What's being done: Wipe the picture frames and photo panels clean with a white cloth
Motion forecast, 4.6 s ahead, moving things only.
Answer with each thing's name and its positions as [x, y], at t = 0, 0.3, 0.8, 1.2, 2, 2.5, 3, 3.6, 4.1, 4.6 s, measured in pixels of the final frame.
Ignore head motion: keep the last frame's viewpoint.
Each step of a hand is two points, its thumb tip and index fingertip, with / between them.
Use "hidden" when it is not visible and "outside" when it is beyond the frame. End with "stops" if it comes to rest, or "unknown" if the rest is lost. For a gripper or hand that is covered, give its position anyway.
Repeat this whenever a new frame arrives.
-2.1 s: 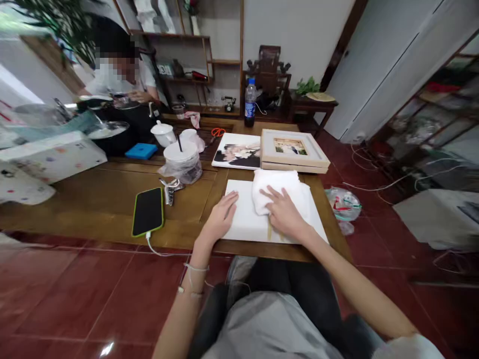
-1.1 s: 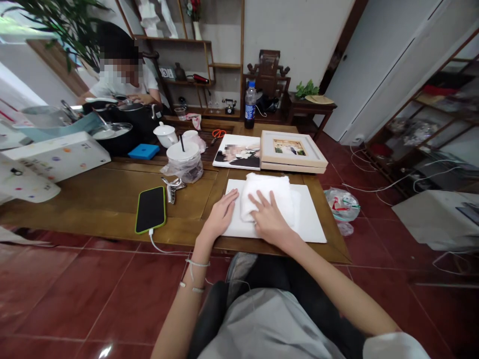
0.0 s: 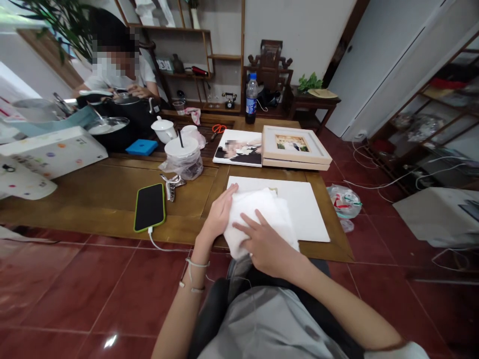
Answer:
white cloth: [258, 222] [273, 214] [242, 180] [290, 184] [313, 202] [256, 220] [294, 192] [274, 207] [279, 208] [423, 211]
black wedding photo panel with white back: [275, 208] [275, 208] [275, 208] [275, 208] [275, 208] [275, 208] [275, 208] [275, 208] [275, 208] [354, 161]
left hand: [232, 197]/[239, 187] [237, 201]/[243, 194] [237, 203]/[243, 197] [237, 203]/[244, 197] [226, 198]/[230, 191] [217, 196]/[220, 187] [223, 201]/[220, 194] [210, 199]/[218, 190] [205, 194]/[214, 184] [253, 216]/[249, 202]
right hand: [250, 250]/[241, 251] [299, 241]/[290, 241] [251, 193]/[237, 192] [300, 201]/[285, 193] [310, 216]/[297, 202] [271, 243]/[252, 246] [299, 227]/[294, 239] [269, 242]/[274, 242] [285, 234]/[276, 237] [359, 201]/[378, 192]

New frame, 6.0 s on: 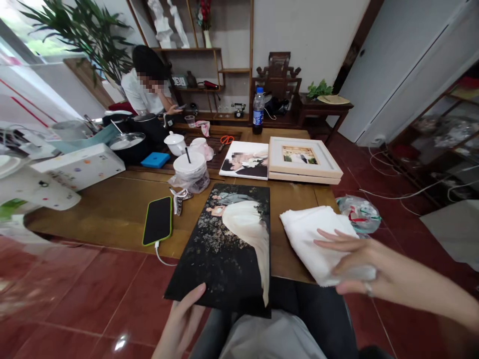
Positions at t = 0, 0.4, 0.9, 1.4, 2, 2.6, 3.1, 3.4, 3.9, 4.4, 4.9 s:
black wedding photo panel with white back: [245, 237] [229, 238] [227, 229] [227, 215] [235, 187] [234, 178] [235, 174] [234, 175] [242, 174] stops
white couple portrait photo panel: [245, 160] [244, 160] [243, 157] [241, 137] [246, 138] [241, 156] [243, 157] stops
right hand: [335, 281]/[339, 280] [247, 179]/[243, 160] [246, 172]/[241, 159] [259, 147]/[247, 137] [264, 150]/[250, 140] [244, 166]/[235, 157] [246, 170]/[237, 160] [249, 174]/[237, 164] [304, 164]/[293, 155] [320, 180]/[316, 170] [320, 179]/[316, 174]

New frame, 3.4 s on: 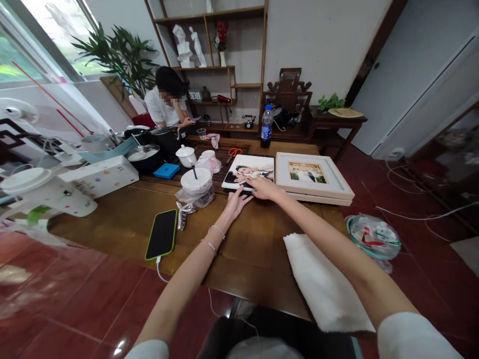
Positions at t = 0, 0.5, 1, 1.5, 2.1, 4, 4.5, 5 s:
white cloth: [326, 283] [326, 283] [326, 283] [326, 283] [326, 283] [326, 283] [333, 276] [338, 276]
light wooden frame with wedding photo: [308, 174] [308, 174] [308, 174] [308, 174] [308, 173] [287, 218] [237, 278] [236, 275]
left hand: [245, 185]/[241, 183] [244, 184]/[239, 185] [245, 183]/[246, 188] [267, 186]/[262, 191] [280, 197]/[283, 185] [238, 232]/[241, 225] [190, 291]/[186, 275] [198, 289]/[197, 275]
right hand: [255, 190]/[243, 179] [311, 185]/[300, 175] [329, 202]/[325, 190] [329, 200]/[325, 194] [329, 200]/[327, 193] [389, 257]/[369, 235] [355, 278]/[367, 283] [375, 289]/[384, 283]

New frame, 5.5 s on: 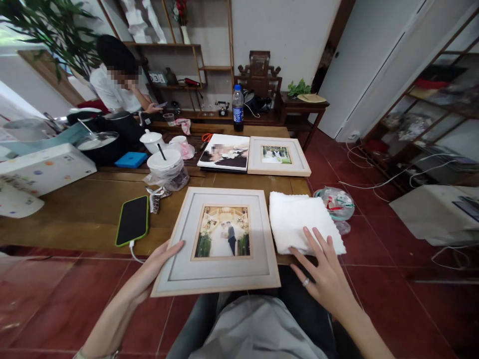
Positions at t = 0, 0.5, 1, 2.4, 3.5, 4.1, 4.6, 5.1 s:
white cloth: [303, 222] [314, 212] [371, 178] [297, 196] [295, 226] [292, 215] [294, 193] [291, 237]
light wooden frame with wedding photo: [223, 232] [229, 229] [256, 221] [259, 214] stops
left hand: [188, 241]/[191, 238] [192, 234]/[195, 229] [223, 225]/[221, 229] [225, 219]/[237, 203] [227, 215]/[235, 199] stops
right hand: [298, 264]/[292, 251] [317, 230]/[325, 247] [344, 209]/[352, 194] [299, 217]/[286, 213] [299, 253]/[280, 240] [293, 241]/[271, 230] [296, 215]/[283, 201] [297, 269]/[266, 260]

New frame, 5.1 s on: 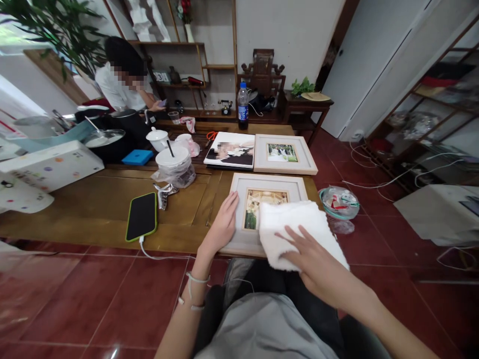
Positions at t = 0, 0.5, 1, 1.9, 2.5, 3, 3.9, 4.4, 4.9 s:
white cloth: [299, 234] [290, 179] [281, 233] [285, 239] [265, 194] [289, 230] [295, 186] [300, 167] [299, 213]
right hand: [309, 266]/[277, 257] [289, 196]/[273, 184] [287, 266]/[258, 255] [298, 271]/[266, 265] [261, 213]/[247, 208] [316, 252]/[287, 254] [302, 205]/[284, 205] [310, 190]/[298, 183] [305, 241]/[286, 234]

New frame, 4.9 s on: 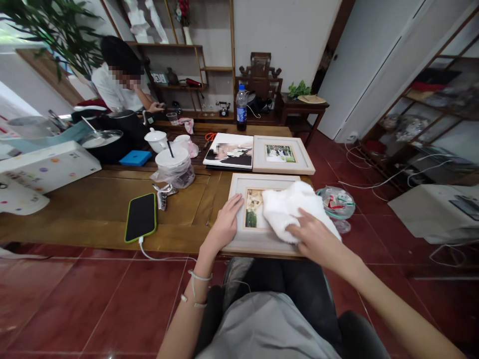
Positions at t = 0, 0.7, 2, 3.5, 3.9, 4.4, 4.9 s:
white cloth: [298, 211] [294, 184] [299, 226] [295, 195] [290, 198] [284, 224] [287, 185]
right hand: [304, 239]/[285, 232] [294, 203]/[278, 194] [309, 257]/[282, 249] [296, 217]/[279, 203] [293, 221]/[275, 216] [302, 254]/[272, 245] [286, 207]/[269, 199]

